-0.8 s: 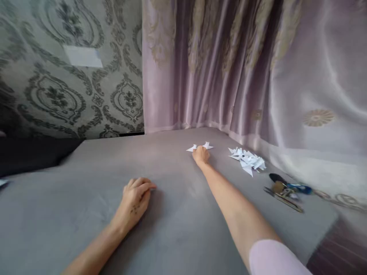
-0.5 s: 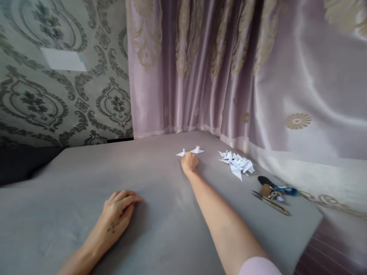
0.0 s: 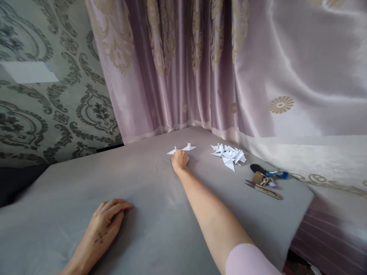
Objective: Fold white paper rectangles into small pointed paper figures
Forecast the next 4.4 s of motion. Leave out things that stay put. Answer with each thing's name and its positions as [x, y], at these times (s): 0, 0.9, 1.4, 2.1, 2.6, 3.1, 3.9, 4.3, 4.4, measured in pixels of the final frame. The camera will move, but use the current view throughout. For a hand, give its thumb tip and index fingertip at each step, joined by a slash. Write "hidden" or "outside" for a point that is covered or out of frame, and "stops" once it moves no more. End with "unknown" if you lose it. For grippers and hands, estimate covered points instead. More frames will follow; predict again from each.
left hand: [124, 209]/[132, 208] [92, 233]/[106, 226] [33, 248]/[40, 250] [60, 215]/[68, 212] [64, 214]/[67, 212] stops
right hand: [172, 156]/[175, 153] [170, 192]/[168, 192] [170, 191]/[168, 190] [170, 183]/[167, 181] [166, 158]/[172, 155] stops

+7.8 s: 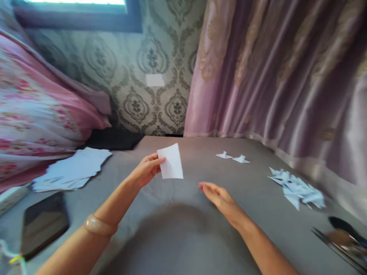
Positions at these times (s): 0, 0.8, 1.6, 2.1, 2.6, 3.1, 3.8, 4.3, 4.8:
white paper sheet: [171, 162] [194, 195] stops
left hand: [166, 158]/[169, 156] [183, 200]/[188, 200] [185, 192]/[182, 201] [183, 192]/[180, 200] stops
right hand: [204, 187]/[199, 185] [209, 204]/[198, 199] [205, 196]/[208, 205] [204, 195]/[209, 204] [203, 196]/[209, 205] [204, 194]/[209, 205] [203, 194]/[209, 205] [203, 194]/[209, 204] [204, 195]/[206, 196]

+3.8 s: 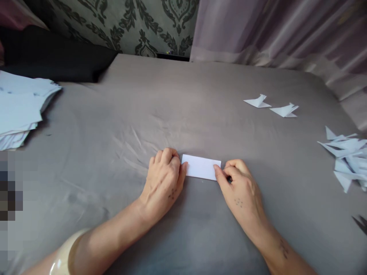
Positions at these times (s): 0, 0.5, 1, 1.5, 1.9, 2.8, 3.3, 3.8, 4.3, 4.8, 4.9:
white paper sheet: [201, 167] [201, 168] [201, 168] [199, 170] [197, 170] [194, 169] [203, 172] [199, 172] [212, 165] [218, 165] [218, 164]
left hand: [185, 164]/[180, 171] [186, 165]/[179, 173] [185, 166]/[179, 171] [188, 168]/[192, 168] [188, 172]/[191, 167] [179, 174]/[190, 173] [188, 173]/[190, 168] [193, 173]/[189, 165] [198, 170]/[191, 156] [195, 164]/[188, 166] [194, 162]/[186, 167]
right hand: [216, 168]/[222, 181] [216, 168]/[223, 181] [217, 169]/[220, 169] [219, 180]/[205, 181] [209, 174]/[207, 175] [205, 180]/[205, 165] [229, 178]/[227, 166] [211, 179]/[215, 163] [225, 174]/[223, 169] [245, 174]/[239, 189] [248, 173]/[241, 188]

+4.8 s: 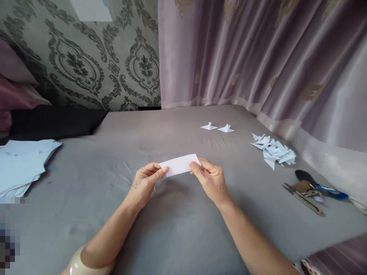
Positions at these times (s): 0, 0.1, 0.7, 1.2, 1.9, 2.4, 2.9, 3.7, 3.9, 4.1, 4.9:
white paper sheet: [180, 165] [180, 165] [178, 161] [170, 160] [176, 170] [177, 174] stops
left hand: [168, 169]/[165, 173] [166, 167]/[164, 174] [165, 166]/[163, 163] [166, 167]/[167, 169] [167, 175]/[175, 174] [172, 178]/[172, 184] [171, 176]/[171, 182] [170, 176]/[170, 183] [170, 176]/[169, 183] [170, 176]/[169, 183] [170, 175]/[168, 179]
right hand: [191, 164]/[193, 176] [192, 164]/[194, 174] [191, 162]/[190, 160] [181, 170]/[181, 164] [188, 177]/[175, 175] [183, 175]/[182, 183] [180, 173]/[184, 179] [183, 172]/[184, 179] [182, 172]/[184, 179] [182, 172]/[184, 179] [183, 172]/[181, 172]

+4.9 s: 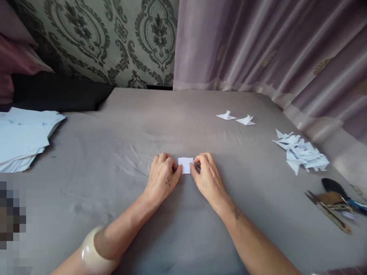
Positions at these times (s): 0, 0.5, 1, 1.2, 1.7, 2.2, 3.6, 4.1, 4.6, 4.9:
left hand: [179, 165]/[177, 169] [180, 171]/[183, 166] [176, 174]/[184, 167] [176, 174]/[183, 167] [176, 174]/[185, 170] [185, 177]/[183, 170] [178, 170]/[183, 169] [177, 166]/[181, 168] [178, 165]/[178, 165] [177, 164]/[179, 166]
right hand: [194, 164]/[192, 164] [189, 170]/[184, 172] [182, 173]/[184, 168] [188, 174]/[185, 168] [193, 174]/[188, 171] [192, 161]/[189, 157] [204, 169]/[194, 163] [192, 172]/[189, 168] [193, 163]/[191, 170] [194, 165]/[191, 170]

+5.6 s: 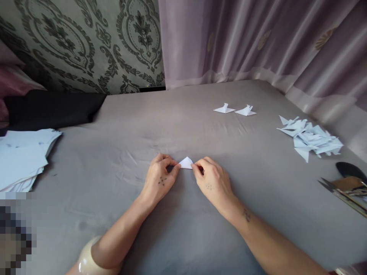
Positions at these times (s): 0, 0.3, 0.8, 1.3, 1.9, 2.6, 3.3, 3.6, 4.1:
white paper sheet: [186, 163] [186, 163] [186, 162] [188, 162] [186, 162] [183, 164] [186, 166] [186, 168] [189, 171]
left hand: [177, 164]/[179, 168] [178, 164]/[178, 168] [178, 163]/[176, 167] [181, 167]/[189, 166] [180, 173]/[187, 167] [163, 171]/[171, 171] [177, 170]/[182, 169] [182, 173]/[183, 174] [186, 174]/[180, 160]
right hand: [194, 165]/[195, 171] [194, 165]/[196, 171] [193, 164]/[196, 169] [194, 166]/[199, 169] [198, 172]/[185, 170] [180, 181]/[176, 166] [197, 174]/[188, 168] [192, 173]/[189, 173] [193, 170]/[193, 159]

